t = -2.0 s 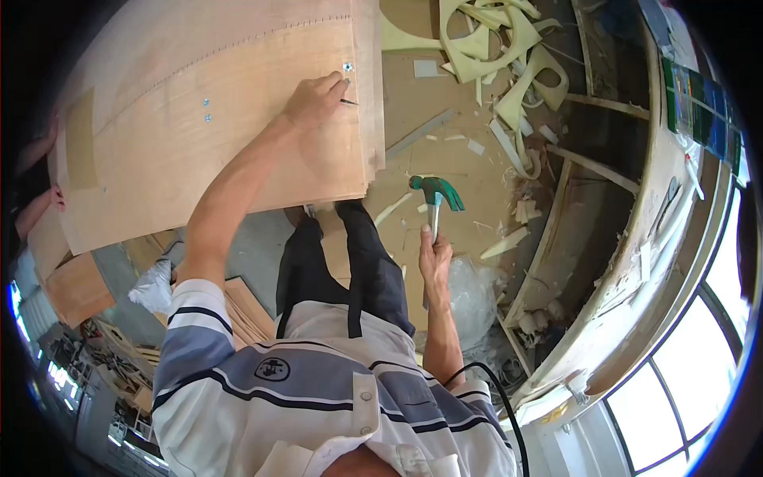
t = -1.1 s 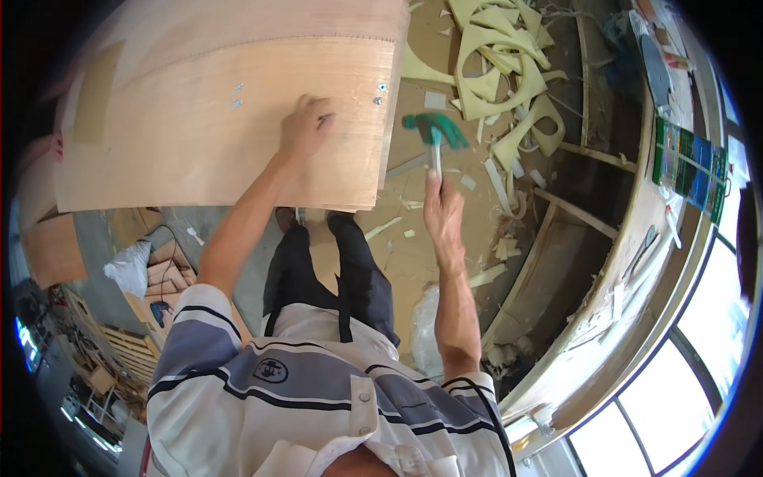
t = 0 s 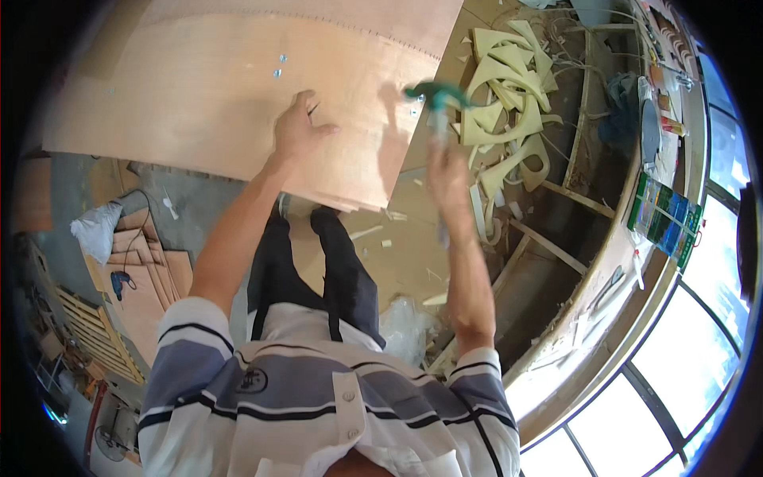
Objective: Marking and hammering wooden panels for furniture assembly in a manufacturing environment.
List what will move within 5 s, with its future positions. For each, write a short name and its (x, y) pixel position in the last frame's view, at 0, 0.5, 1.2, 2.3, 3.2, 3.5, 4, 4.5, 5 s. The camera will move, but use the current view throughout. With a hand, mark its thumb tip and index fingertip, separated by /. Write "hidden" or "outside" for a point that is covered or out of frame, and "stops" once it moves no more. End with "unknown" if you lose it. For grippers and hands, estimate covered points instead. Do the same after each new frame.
green claw hammer: (439, 113) (421, 156) (276, 227) (221, 161) hidden hidden hidden hidden (64, 105)
pencil: (312, 109) (270, 159) (223, 232) (96, 56) (68, 111) stops
left hand: (335, 123)/(312, 90) (337, 130)/(312, 94) (223, 226)/(230, 230) (105, 58)/(92, 59) (69, 111)/(66, 114) stops
right hand: (440, 140)/(439, 149) (418, 178)/(424, 182) (335, 213)/(343, 201) (265, 178)/(273, 196) unknown

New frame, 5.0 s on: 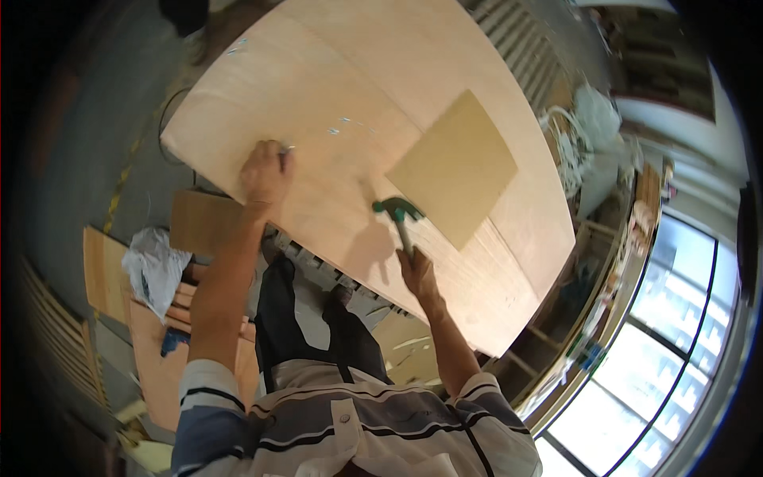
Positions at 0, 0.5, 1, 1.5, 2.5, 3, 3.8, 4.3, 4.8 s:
green claw hammer: (401, 225) (424, 330) (442, 332) (433, 342) (199, 343) (210, 355) stops
tan square template board: (455, 167) (480, 193) (435, 218) (366, 268) (211, 351) (203, 366) (211, 362) stops
pencil: (286, 150) (413, 158) (362, 176) (297, 255) hidden (231, 365) (224, 308) hidden hidden
left hand: (290, 154)/(279, 151) (425, 179)/(399, 154) (385, 201)/(346, 178) (316, 257)/(304, 255) (235, 389)/(238, 389) (232, 358)/(233, 363) (227, 310)/(225, 311) (206, 353)/(211, 356) (269, 333)/(273, 335)
right hand: (399, 252)/(407, 258) (413, 342)/(413, 348) (437, 341)/(439, 344) (438, 344)/(446, 349) (220, 323)/(215, 318) (273, 308)/(267, 304) (393, 311)/(394, 312) (389, 302)/(391, 300) (416, 328)/(415, 335)

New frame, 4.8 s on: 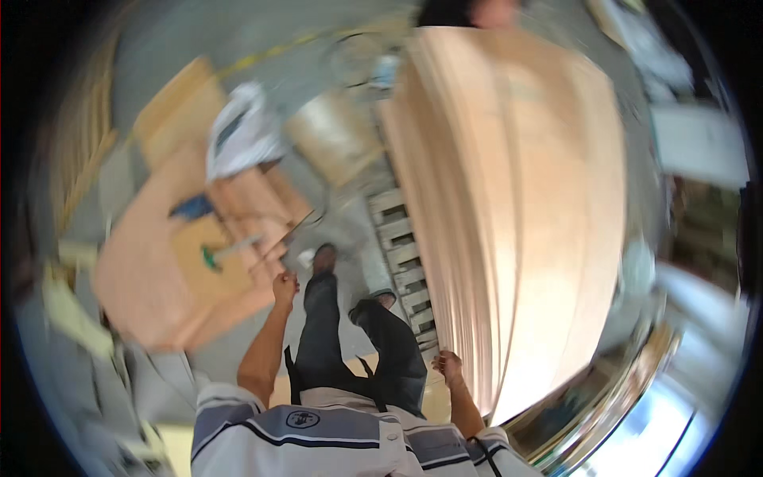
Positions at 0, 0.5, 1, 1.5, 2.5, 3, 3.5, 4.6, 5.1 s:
large plywood panel with metal inserts: (560, 203) (560, 203) (560, 203) (569, 337) (599, 332) (632, 307) (650, 254) (623, 217) (618, 216)
left hand: (299, 270)/(300, 275) (491, 250)/(484, 250) (462, 395)/(455, 392) (478, 398)/(469, 386) (523, 393)/(509, 384) (582, 354)/(575, 351) (614, 310)/(610, 313) (618, 269)/(610, 272) (609, 266)/(599, 271)
right hand: (450, 348)/(444, 356) (468, 402)/(454, 396) (505, 408)/(500, 410) (540, 376)/(534, 373) (586, 350)/(582, 349) (628, 315)/(627, 310) (635, 283)/(634, 278) (619, 248)/(614, 246) (624, 247)/(619, 245)

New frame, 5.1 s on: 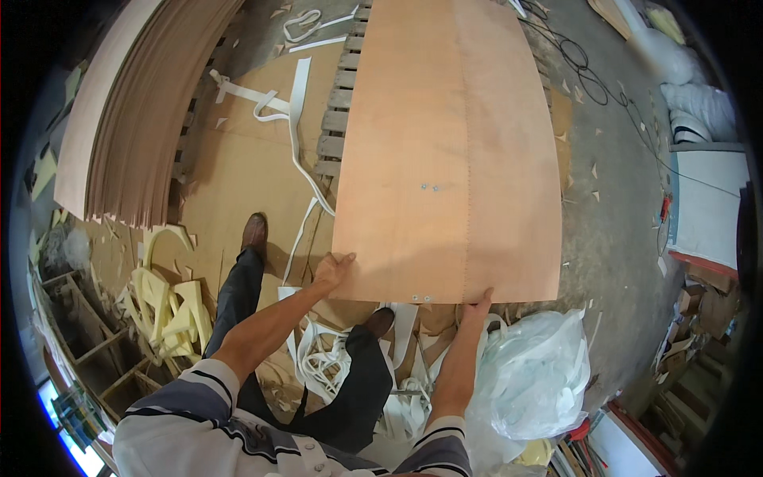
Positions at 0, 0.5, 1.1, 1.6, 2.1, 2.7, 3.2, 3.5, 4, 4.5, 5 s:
large plywood panel with metal inserts: (447, 149) (444, 63) stops
left hand: (354, 255)/(336, 261) (287, 244)/(271, 234) (159, 288)/(166, 295) (153, 325)/(162, 328) (143, 339)/(152, 342) (56, 243)/(60, 244) (70, 263)/(73, 266) (70, 205)/(73, 208) (73, 96)/(76, 98) (81, 91)/(82, 89) (84, 97)/(85, 97)
right hand: (494, 286)/(483, 278) (418, 340)/(416, 347) (299, 235)/(306, 244) (101, 163)/(105, 150) (90, 184)/(88, 159) (93, 194)/(94, 167) (80, 142)/(90, 135) (76, 128)/(88, 133) (99, 77)/(103, 74) (118, 55)/(120, 53) (120, 56)/(122, 52)

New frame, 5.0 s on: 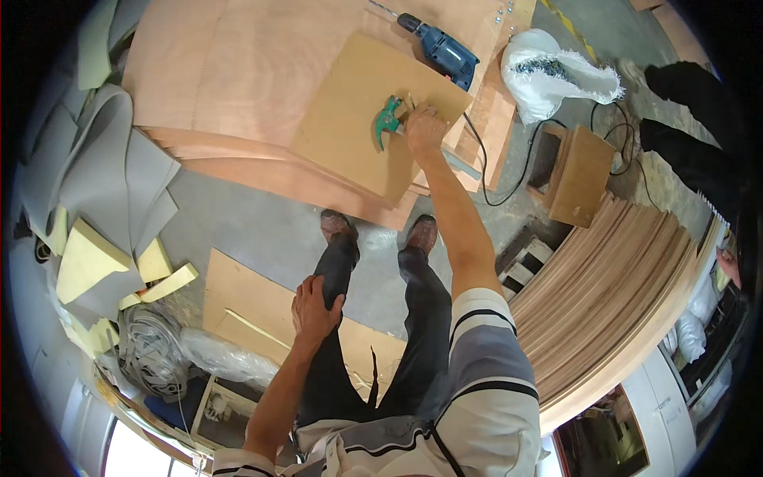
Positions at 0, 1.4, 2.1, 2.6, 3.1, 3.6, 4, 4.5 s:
tan square template board: (376, 114) outside (641, 415) (650, 324) (649, 316) (659, 304) (666, 299) (677, 293)
pencil: (411, 104) outside (598, 450) (576, 368) (591, 367) (600, 353) (609, 335) (634, 324)
left hand: (340, 298)/(321, 277) (361, 235)/(349, 197) (640, 363)/(650, 347) (655, 290)/(656, 278) (644, 291)/(643, 276) (653, 269)/(654, 262) (673, 243)/(674, 237) (675, 234)/(682, 234)
right hand: (413, 117)/(424, 112) outside (608, 438)/(604, 438) (586, 361)/(572, 361) (596, 353)/(588, 354) (603, 342)/(598, 342) (614, 321)/(607, 322) (636, 306)/(636, 326)

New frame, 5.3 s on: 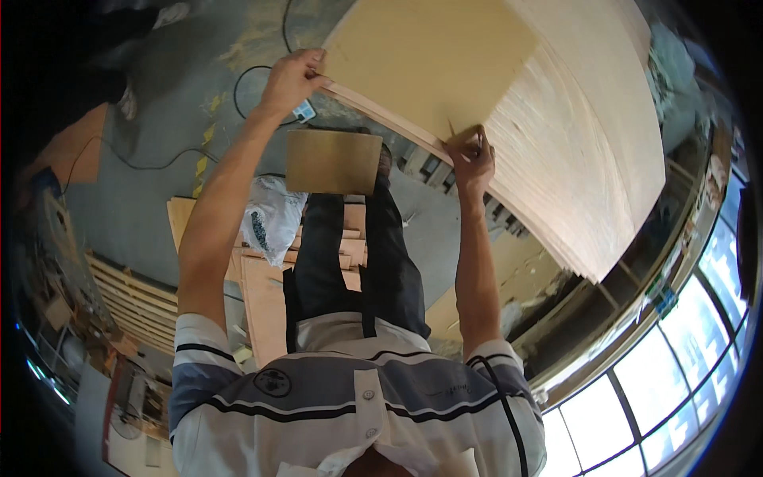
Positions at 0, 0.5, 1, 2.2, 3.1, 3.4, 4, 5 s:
tan square template board: (427, 57) (419, 71) (426, 66) (439, 46) (436, 44) (432, 43) (426, 42) (426, 47)
pencil: (473, 145) (471, 146) (473, 149) (473, 146) (493, 77) (523, 51) (513, 17) outside
left hand: (328, 81)/(326, 55) (320, 77)/(319, 57) (321, 75)/(318, 57) (357, 77)/(366, 39) (378, 85)/(386, 38) (380, 70)/(392, 39) (385, 85)/(391, 36) (386, 80)/(393, 36)
right hand: (448, 146)/(479, 128) (443, 145)/(473, 132) (449, 146)/(476, 131) (450, 147)/(471, 131) (495, 86)/(499, 69) (528, 41)/(527, 27) (515, 11)/(498, 8) outside

